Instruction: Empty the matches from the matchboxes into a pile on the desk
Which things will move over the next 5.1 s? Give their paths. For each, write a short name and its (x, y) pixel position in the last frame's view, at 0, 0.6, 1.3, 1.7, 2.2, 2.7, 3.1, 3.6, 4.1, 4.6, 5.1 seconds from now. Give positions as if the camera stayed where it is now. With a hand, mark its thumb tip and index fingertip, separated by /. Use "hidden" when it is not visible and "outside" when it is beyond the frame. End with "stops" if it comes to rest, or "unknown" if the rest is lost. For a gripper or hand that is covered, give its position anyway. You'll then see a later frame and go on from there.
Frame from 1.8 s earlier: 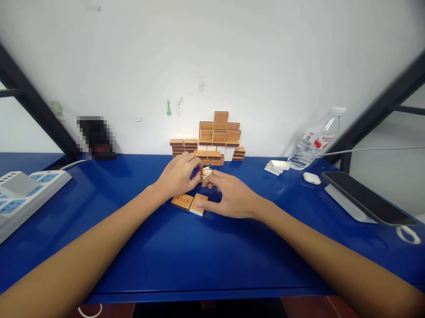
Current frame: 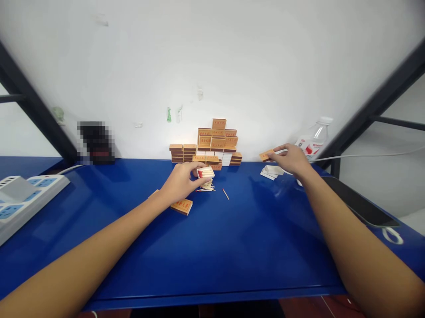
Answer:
orange matchbox sleeve: (266, 155) (248, 161) stops
white matchbox tray: (206, 172) (206, 173) (205, 173) (205, 173) (204, 173) (205, 172) (205, 173) (217, 166) stops
bunch of red-tipped matches: (206, 171) (206, 172) (205, 172) (205, 172) (204, 172) (205, 171) (205, 172) (217, 166) (220, 169) (218, 176) (218, 176)
left hand: (209, 178)/(207, 169) (209, 179)/(207, 170) (208, 179)/(207, 169) (208, 179)/(207, 168) (207, 178)/(205, 169) (208, 179)/(206, 168) (209, 180)/(208, 169) (214, 166)/(213, 164) (213, 168)/(214, 164) stops
right hand: (267, 155)/(272, 152) (251, 160)/(254, 164) (239, 160)/(246, 162) (239, 161)/(244, 160) (240, 160)/(248, 159) (243, 162)/(249, 160) (219, 166)/(223, 175) (220, 162)/(226, 174) (222, 166)/(223, 173) (220, 172)/(223, 173) (225, 170)/(221, 166)

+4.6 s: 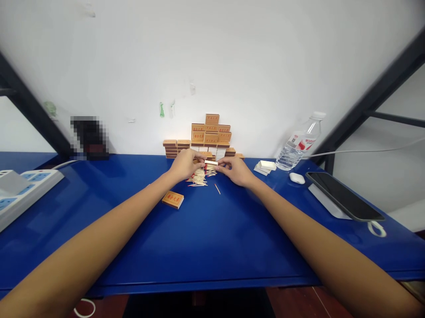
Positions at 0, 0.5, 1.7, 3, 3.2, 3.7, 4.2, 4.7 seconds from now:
white matchbox tray: (211, 163) (210, 163) (255, 168) (263, 167) (261, 167) (261, 168) hidden hidden
stack of white matchbox trays: (265, 167) (265, 167) (265, 167) (265, 167) (265, 167) (258, 174) stops
left hand: (204, 164)/(207, 162) (203, 166)/(205, 163) (193, 181)/(193, 181) stops
right hand: (212, 167)/(216, 169) (217, 166)/(213, 162) (254, 182)/(261, 181) (262, 166)/(266, 164) (262, 170)/(265, 168) (257, 162)/(265, 159) (251, 168)/(258, 174) (257, 162)/(264, 164)

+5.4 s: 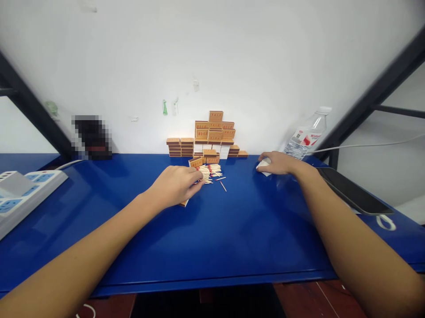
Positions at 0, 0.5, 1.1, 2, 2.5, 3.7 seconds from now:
stack of white matchbox trays: (265, 166) (280, 175) stops
orange matchbox sleeve: (196, 163) (196, 163) (196, 163) (197, 163) (196, 162) (198, 151)
left hand: (202, 180)/(197, 182) (197, 176)/(193, 178) (194, 175)/(189, 175) (189, 165)/(187, 164) (192, 168)/(193, 164) (193, 155)/(195, 150)
right hand: (257, 168)/(258, 161) (267, 174)/(275, 174) (224, 189)/(229, 187) (213, 172)/(216, 174) (219, 167)/(221, 169) (226, 165)/(227, 167)

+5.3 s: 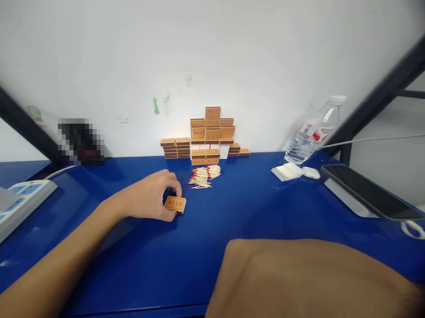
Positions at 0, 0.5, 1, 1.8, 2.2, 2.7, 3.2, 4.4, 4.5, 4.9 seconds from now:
orange matchbox sleeve: (175, 204) (181, 188) (178, 172) (195, 179) (211, 166) (212, 165) (249, 148) (246, 149) stops
white matchbox tray: hidden hidden hidden (179, 187) (201, 171) (193, 173) (187, 169) (203, 165) (208, 162) (215, 161)
bunch of red-tipped matches: hidden hidden hidden (181, 186) (202, 170) (195, 172) (190, 169) (204, 164) (208, 161) (215, 161)
left hand: (171, 211)/(178, 201) (180, 196)/(184, 187) (183, 184)/(185, 172) (196, 189)/(199, 174) (192, 184)/(190, 170) (191, 182)/(189, 172) (186, 179)/(184, 168) (201, 173)/(198, 164) (204, 170)/(201, 164) (212, 161)/(209, 163)

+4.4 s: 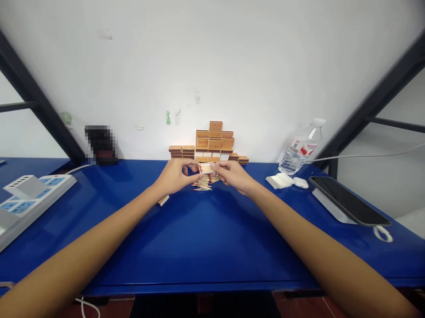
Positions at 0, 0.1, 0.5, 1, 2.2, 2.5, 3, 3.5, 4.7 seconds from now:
orange matchbox sleeve: (163, 200) (163, 200) (163, 200) (163, 200) (163, 200) (162, 192) (195, 184) (191, 182) (195, 181)
white matchbox tray: (207, 168) (210, 165) (216, 165) (216, 168) (277, 168) (285, 170) (280, 175) stops
bunch of red-tipped matches: (207, 168) (210, 165) (216, 166) (214, 178) (214, 178) (214, 178) hidden hidden hidden
left hand: (203, 176)/(201, 169) (206, 173)/(204, 168) (213, 167)/(210, 168) (210, 172)/(209, 169) (166, 205)/(175, 191) (162, 202)/(171, 188) (199, 193)/(202, 181) (199, 187)/(200, 175) (204, 195)/(202, 173)
right hand: (209, 163)/(212, 175) (212, 161)/(215, 171) (218, 163)/(221, 168) (220, 172)/(221, 170) (282, 166)/(289, 169) (281, 166)/(285, 167) (200, 178)/(200, 188) (207, 170)/(208, 178) (201, 180)/(209, 189)

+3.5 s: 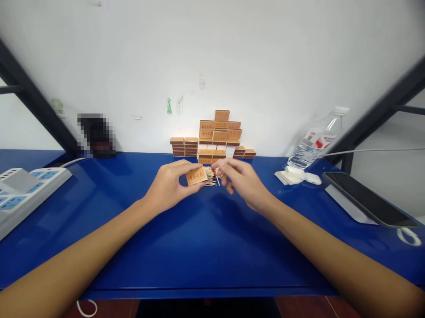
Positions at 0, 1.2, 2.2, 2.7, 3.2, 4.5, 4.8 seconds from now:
orange matchbox sleeve: (196, 177) (201, 176) (252, 144) (250, 147) stops
white matchbox tray: hidden (192, 180) (198, 171) (198, 179) stops
bunch of red-tipped matches: hidden hidden (198, 170) (202, 189) stops
left hand: (203, 182)/(205, 168) (208, 191)/(207, 167) (200, 179)/(197, 164) (195, 172)/(195, 164) (192, 176)/(191, 174) (195, 175)/(188, 185) (195, 175)/(188, 185)
right hand: (213, 163)/(213, 172) (206, 175)/(214, 184) (257, 148)/(260, 150) (259, 145)/(260, 148) (205, 209)/(217, 199) (215, 195)/(216, 197) (217, 194)/(219, 198)

